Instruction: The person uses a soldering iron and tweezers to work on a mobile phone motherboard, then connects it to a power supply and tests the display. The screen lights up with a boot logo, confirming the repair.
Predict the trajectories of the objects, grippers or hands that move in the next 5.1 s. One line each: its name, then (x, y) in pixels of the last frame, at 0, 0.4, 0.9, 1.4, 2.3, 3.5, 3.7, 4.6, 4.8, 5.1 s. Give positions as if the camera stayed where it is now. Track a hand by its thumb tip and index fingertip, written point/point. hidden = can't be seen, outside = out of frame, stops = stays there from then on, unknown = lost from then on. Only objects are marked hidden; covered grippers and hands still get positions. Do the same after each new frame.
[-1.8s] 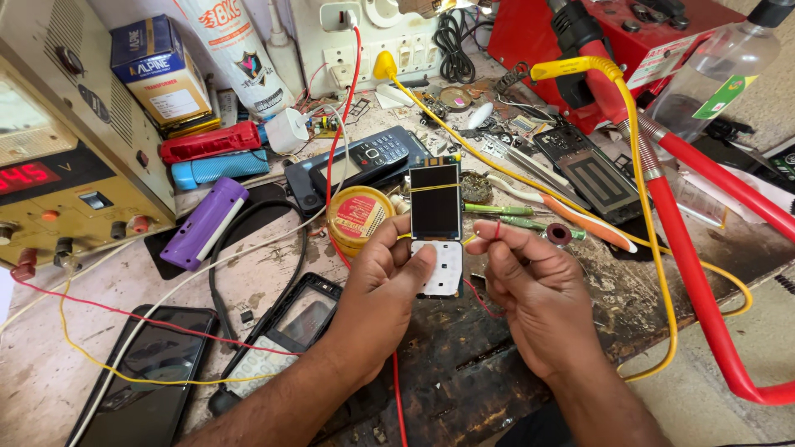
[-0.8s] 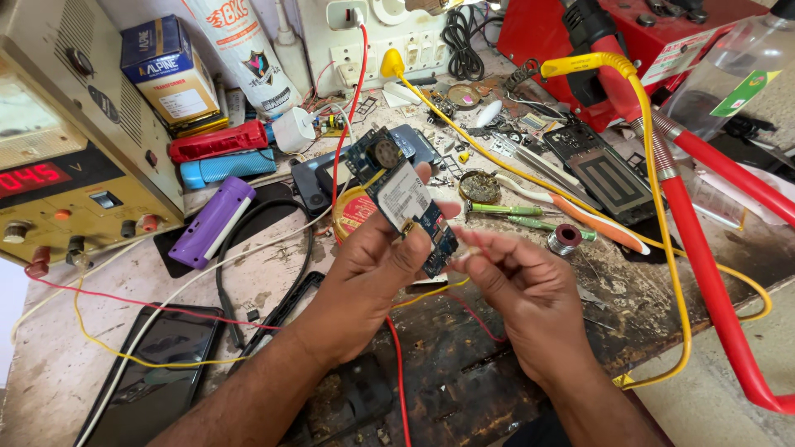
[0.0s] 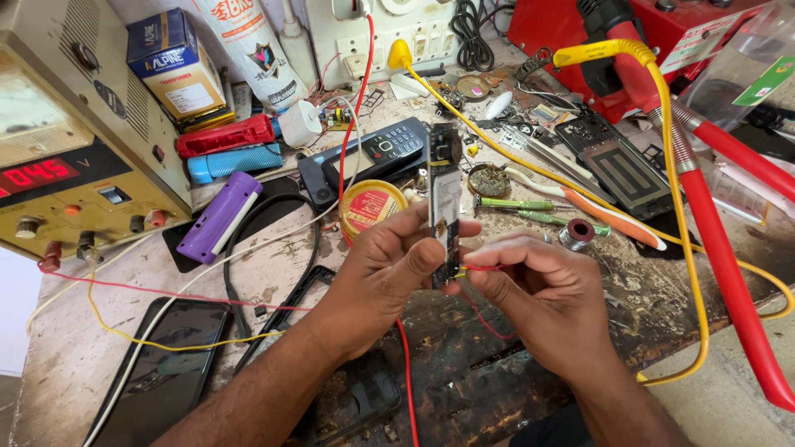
phone motherboard with display and white keypad sheet: (445, 207) (456, 210) (459, 214) (443, 196) (452, 202) (460, 210) (461, 210) (466, 215) (466, 215) (460, 210)
thin red power lead: (242, 304) (248, 290) (248, 293) (245, 308) (241, 305) (239, 306) (239, 306) (239, 304) (238, 306) (239, 320)
left hand: (438, 243)/(462, 211) (444, 249)/(478, 230) (449, 250)/(481, 232) (438, 239)/(462, 200) (434, 231)/(476, 222) (441, 238)/(479, 236) (443, 239)/(480, 235) (445, 242)/(475, 255) (446, 240)/(476, 248) (447, 247)/(476, 221)

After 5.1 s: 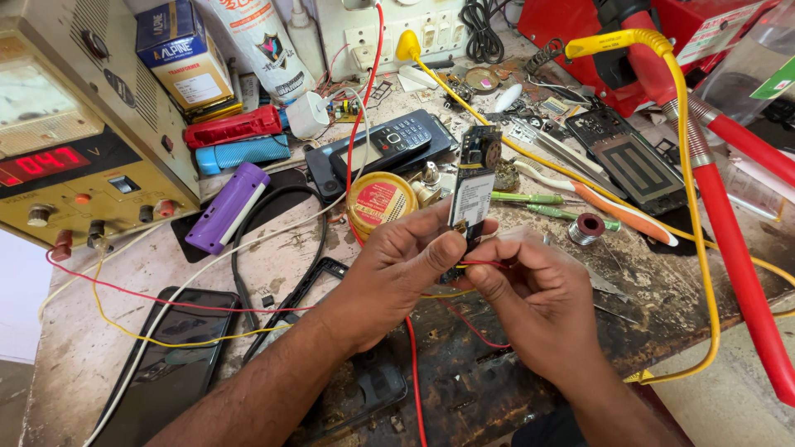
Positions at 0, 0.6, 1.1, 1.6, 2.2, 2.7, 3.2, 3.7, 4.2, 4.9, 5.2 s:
phone motherboard with display and white keypad sheet: (472, 202) (471, 201) (468, 202) (472, 202) (444, 186) (459, 195) (459, 194) (460, 194) (462, 193) (476, 200) (485, 206)
thin red power lead: (248, 310) (250, 310) (252, 315) (249, 316) (248, 321) (252, 322) (252, 322) (251, 321) (252, 321) (264, 318) (271, 310)
thin yellow power lead: (186, 345) (188, 346) (188, 349) (187, 349) (186, 351) (191, 353) (191, 353) (191, 352) (190, 354) (198, 350) (205, 343)
left hand: (459, 240)/(488, 214) (460, 240)/(484, 212) (464, 249)/(475, 203) (468, 252)/(482, 211) (453, 232)/(465, 198) (478, 265)/(491, 209) (472, 264)/(488, 208) (471, 264)/(488, 209) (472, 265)/(488, 206) (482, 276)/(501, 216) (488, 283)/(513, 223)
right hand: (475, 274)/(473, 258) (479, 281)/(471, 264) (462, 289)/(467, 268) (466, 288)/(473, 274) (484, 278)/(477, 256) (495, 266)/(493, 237) (507, 255)/(505, 233) (540, 234)/(534, 219) (539, 244)/(535, 238) (518, 267)/(522, 252) (512, 275)/(522, 256)

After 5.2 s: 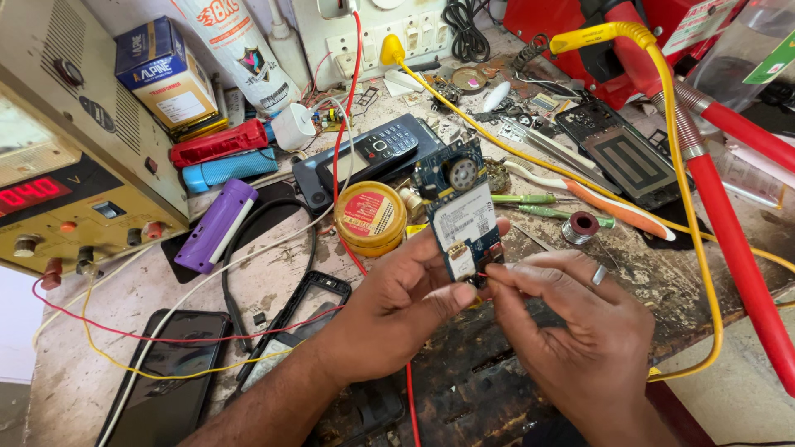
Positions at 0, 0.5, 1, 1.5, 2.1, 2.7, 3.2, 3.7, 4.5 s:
phone motherboard with display and white keypad sheet: (463, 215) (461, 217) (462, 217) (458, 217) (468, 225) (473, 241) (478, 245) (473, 241) (479, 238)
thin yellow power lead: (180, 376) (184, 370) (179, 374) (171, 382) (172, 383) (175, 384) (173, 383) (172, 383) (167, 387)
left hand: (470, 294)/(493, 230) (472, 298)/(496, 231) (473, 299)/(496, 232) (473, 302)/(493, 227) (478, 316)/(495, 236) (478, 332)/(489, 231) (478, 333)/(490, 227) (474, 326)/(474, 211) (477, 339)/(473, 210)
right hand: (496, 283)/(503, 264) (498, 288)/(502, 268) (494, 290)/(498, 270) (490, 294)/(486, 273) (496, 307)/(494, 289) (493, 318)/(498, 296) (500, 304)/(501, 291) (500, 306)/(497, 284) (502, 323)/(503, 297)

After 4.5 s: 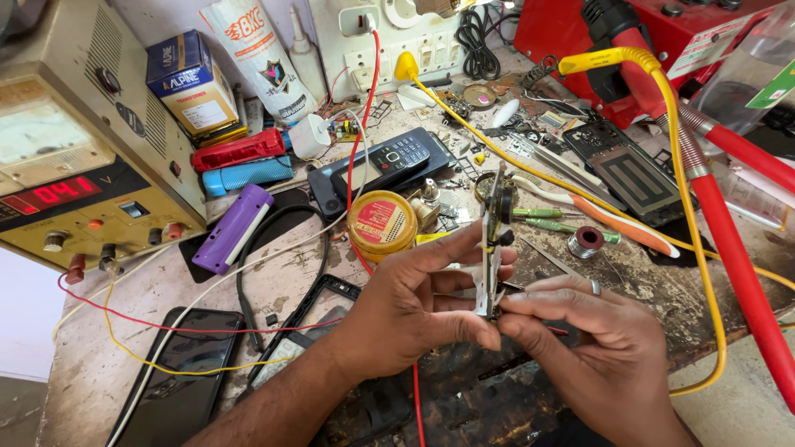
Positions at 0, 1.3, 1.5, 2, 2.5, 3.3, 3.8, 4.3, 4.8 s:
phone motherboard with display and white keypad sheet: (492, 246) (496, 237) (502, 237) (515, 256) (511, 260) (509, 274) stops
thin red power lead: (261, 332) (254, 331) (267, 331) (270, 341) (230, 369) (248, 375) (253, 376) (263, 381) (265, 376)
thin yellow power lead: (196, 374) (180, 376) (190, 381) (214, 380) (164, 410) (180, 420) (178, 426) stops
left hand: (489, 342)/(487, 220) (503, 324)/(495, 230) (513, 327)/(495, 233) (457, 246)/(485, 255) (486, 274)/(495, 212) (527, 316)/(503, 233) (527, 315)/(502, 231) (519, 309)/(495, 225) (519, 309)/(499, 234)
right hand: (513, 329)/(514, 304) (522, 306)/(516, 292) (524, 294)/(522, 288) (544, 303)/(552, 294) (558, 313)/(565, 305) (560, 330)/(562, 303) (555, 323)/(558, 314) (550, 319)/(559, 301) (555, 315)/(557, 302)

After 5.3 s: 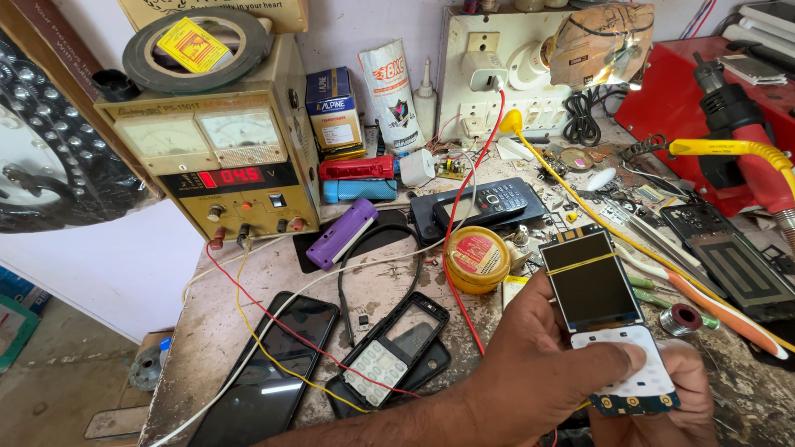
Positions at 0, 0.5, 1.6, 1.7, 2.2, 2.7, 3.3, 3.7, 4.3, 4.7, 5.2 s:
thin red power lead: (348, 368) (347, 368) (346, 358) (345, 352) (346, 356) (350, 365) (359, 371) (363, 375) (359, 374) stops
thin yellow power lead: (311, 382) (309, 382) (309, 374) (308, 371) (307, 373) (324, 369) (346, 368) (350, 371) (344, 371) (338, 372) (337, 372)
left hand: (634, 357)/(618, 283) (632, 358)/(618, 283) (641, 360)/(620, 281) (648, 367)/(621, 280) (643, 373)/(610, 284) (650, 365)/(618, 299) (649, 362)/(622, 298) (647, 362)/(618, 296) stops
right hand: (642, 383)/(646, 366) (639, 383)/(643, 368) (649, 388)/(654, 364) (649, 388)/(662, 362) (644, 379)/(664, 347) (640, 383)/(636, 341) (634, 383)/(641, 357) stops

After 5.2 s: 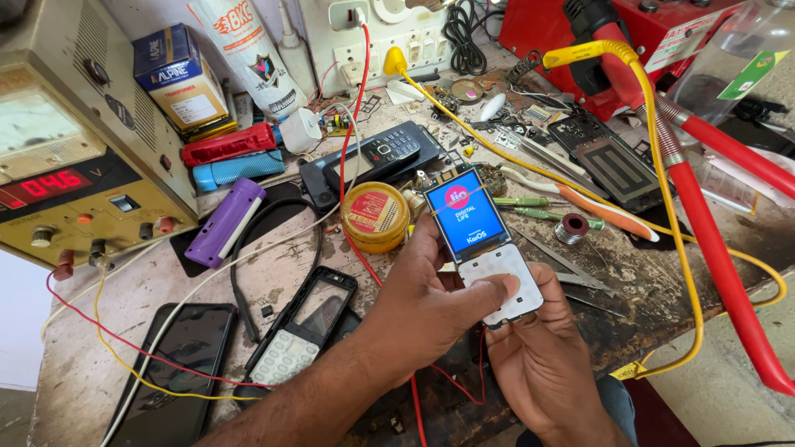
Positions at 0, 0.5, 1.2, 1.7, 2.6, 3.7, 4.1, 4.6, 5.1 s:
thin yellow power lead: (186, 395) (180, 394) (172, 394) stops

